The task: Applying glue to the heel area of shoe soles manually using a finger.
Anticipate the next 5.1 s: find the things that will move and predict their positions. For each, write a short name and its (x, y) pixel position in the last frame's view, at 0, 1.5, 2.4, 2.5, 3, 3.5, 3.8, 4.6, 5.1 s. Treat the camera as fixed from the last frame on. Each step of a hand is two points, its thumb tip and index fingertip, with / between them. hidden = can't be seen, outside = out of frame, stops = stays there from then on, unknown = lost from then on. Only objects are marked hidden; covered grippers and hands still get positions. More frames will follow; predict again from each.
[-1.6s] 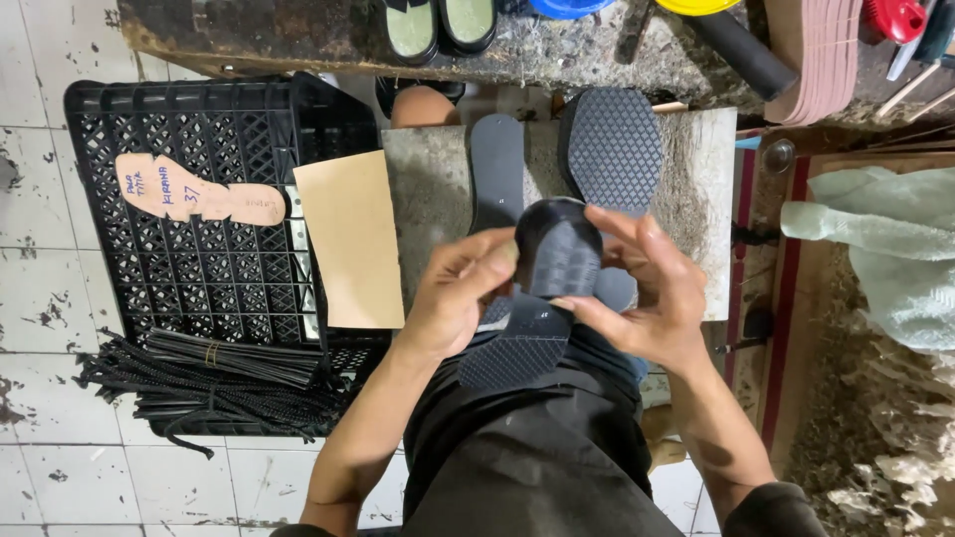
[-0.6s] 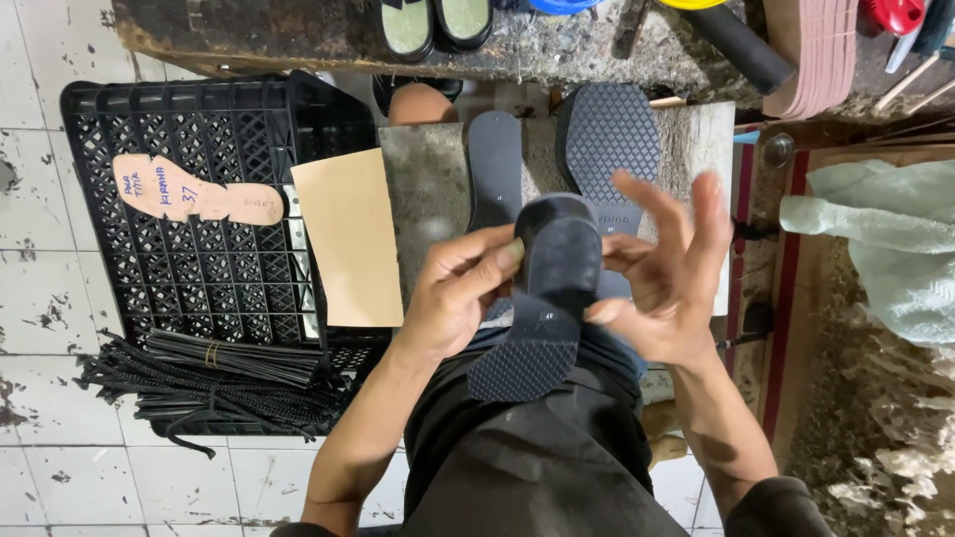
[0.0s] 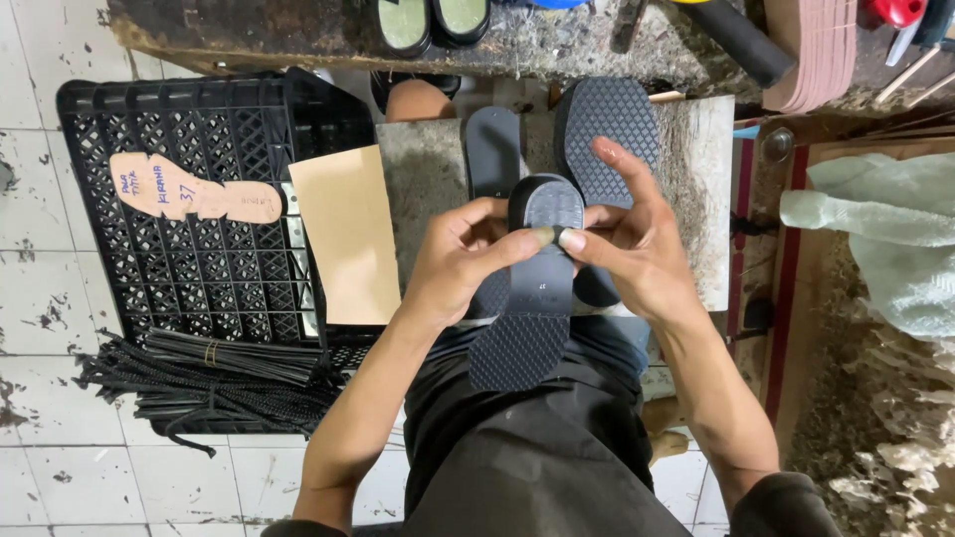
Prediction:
black rubber sole: (537, 291) (521, 299) outside outside outside outside stops
black block heel with greenish inside: (461, 13) (461, 13) (461, 13) (461, 13) (461, 13) (461, 13) (464, 96) (492, 203) (537, 249)
left hand: (540, 240)/(534, 210) (538, 279)/(529, 222) outside outside outside (473, 28)/outside (491, 116)/(467, 13) (451, 203)/(463, 162) (489, 271)/(508, 215)
right hand: (569, 241)/(601, 144) (563, 277)/(648, 129) outside outside outside outside outside (588, 61)/(579, 53) (518, 379)/(524, 249)

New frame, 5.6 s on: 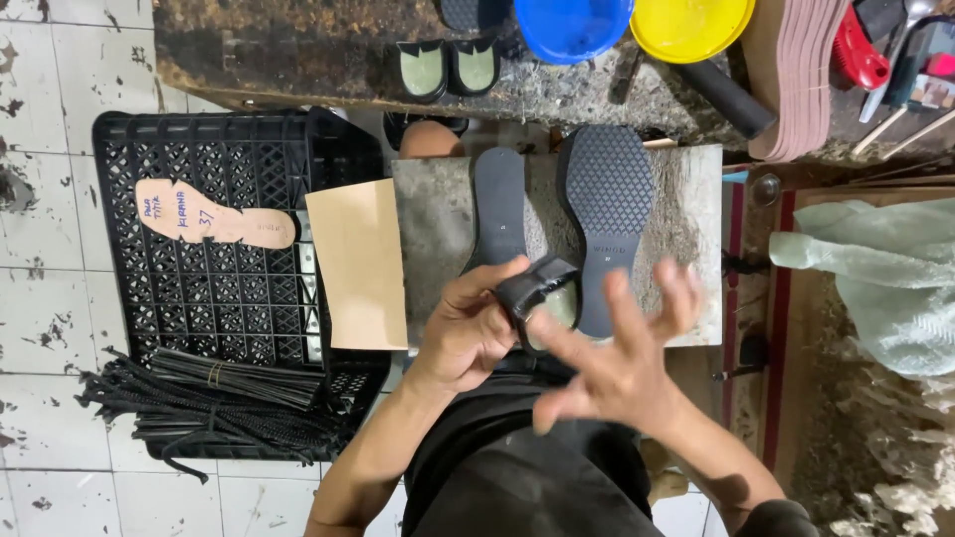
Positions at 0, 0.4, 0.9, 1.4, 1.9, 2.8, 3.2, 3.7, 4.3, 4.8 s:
black rubber sole: (500, 239) (500, 239) (500, 239) (500, 239) (500, 239) (500, 239) (500, 239) (500, 256) (526, 320) (536, 342)
black block heel with greenish inside: (542, 300) (528, 296) (551, 308) (543, 308) (537, 310) (545, 304) (564, 322) (578, 277) (589, 284) (573, 290)
left hand: (500, 315)/(511, 263) (492, 312)/(509, 256) (506, 300)/(537, 260) (497, 294)/(531, 254) (493, 295)/(525, 256) (523, 305)/(554, 238) (539, 261)/(542, 226) (522, 222)/(501, 156) (497, 253)/(523, 225) (521, 275)/(545, 232)
right hand: (525, 440)/(530, 329) (538, 408)/(559, 298) (543, 424)/(532, 315) (535, 438)/(539, 316) (557, 397)/(570, 284) (603, 318)/(599, 225) (595, 347)/(560, 232) (628, 286)/(607, 196) (583, 337)/(694, 218) (560, 332)/(695, 251)

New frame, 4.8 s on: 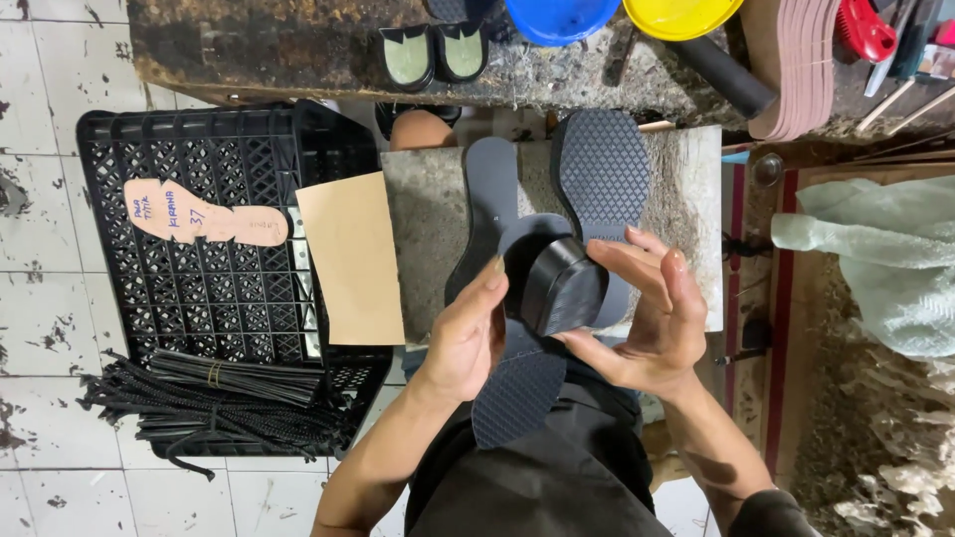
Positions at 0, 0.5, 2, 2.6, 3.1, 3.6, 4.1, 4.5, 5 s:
black rubber sole: (527, 340) (533, 344) (542, 341) (537, 341) (536, 336) (530, 322) (533, 336) (533, 336) (535, 317)
black block heel with greenish inside: (563, 286) (565, 284) (563, 287) (562, 284) (559, 281) (542, 250) (559, 279) (557, 276) (551, 248)
left hand: (508, 273)/(533, 228) (515, 288)/(541, 253) (520, 297)/(544, 265) (520, 294)/(543, 259) (517, 291)/(539, 257) (505, 259)/(524, 226) (521, 286)/(540, 249) (517, 284)/(536, 250) (516, 255)/(536, 220)
right hand: (549, 331)/(684, 247) (554, 322)/(690, 252) (559, 332)/(671, 270) (556, 332)/(653, 273) (555, 330)/(653, 261) (563, 307)/(653, 196) (564, 324)/(653, 248) (559, 322)/(647, 246) (604, 263)/(617, 174)

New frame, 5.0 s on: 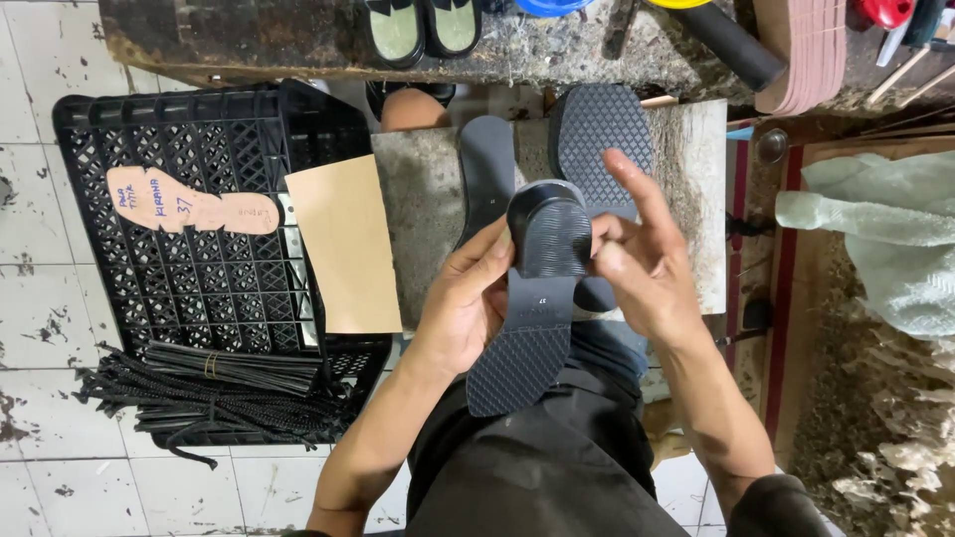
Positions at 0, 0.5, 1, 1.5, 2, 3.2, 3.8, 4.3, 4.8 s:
black rubber sole: (534, 306) (538, 300) (536, 305) (538, 303) (547, 335) (523, 272) outside outside outside
black block heel with greenish inside: (551, 231) (547, 222) (545, 222) (546, 224) (567, 278) (536, 181) outside hidden hidden
left hand: (514, 239)/(535, 201) (541, 236)/(536, 206) (546, 235)/(540, 211) (540, 250)/(530, 218) (553, 330)/(541, 266) (533, 200)/(521, 175) (424, 131)/(341, 28) outside outside
right hand: (607, 247)/(621, 152) (574, 244)/(584, 164) (571, 242)/(581, 160) (570, 252)/(584, 161) (594, 320)/(643, 180) (562, 199)/(594, 119) outside unknown

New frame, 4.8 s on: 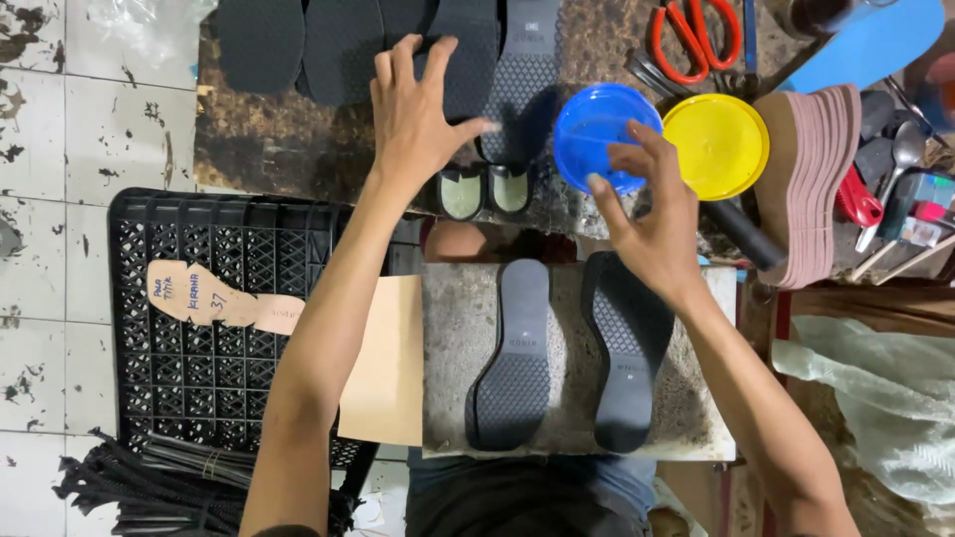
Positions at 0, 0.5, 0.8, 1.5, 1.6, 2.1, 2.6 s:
black rubber sole: (463, 37) (475, 119) stops
black block heel with greenish inside: (461, 194) (461, 194) (438, 213) (548, 389) (560, 399) (585, 443) (578, 447)
left hand: (488, 117)/(452, 46) (480, 230)/(461, 162) (478, 247)/(433, 197) (529, 414)/(540, 371) (539, 432)/(544, 380) (560, 487)/(574, 438) (560, 483)/(571, 436)
right hand: (592, 180)/(630, 127) (564, 213)/(596, 158) (583, 229)/(613, 162) (693, 417)/(670, 412) outside/(614, 463) outside/(600, 519) outside/(630, 481)

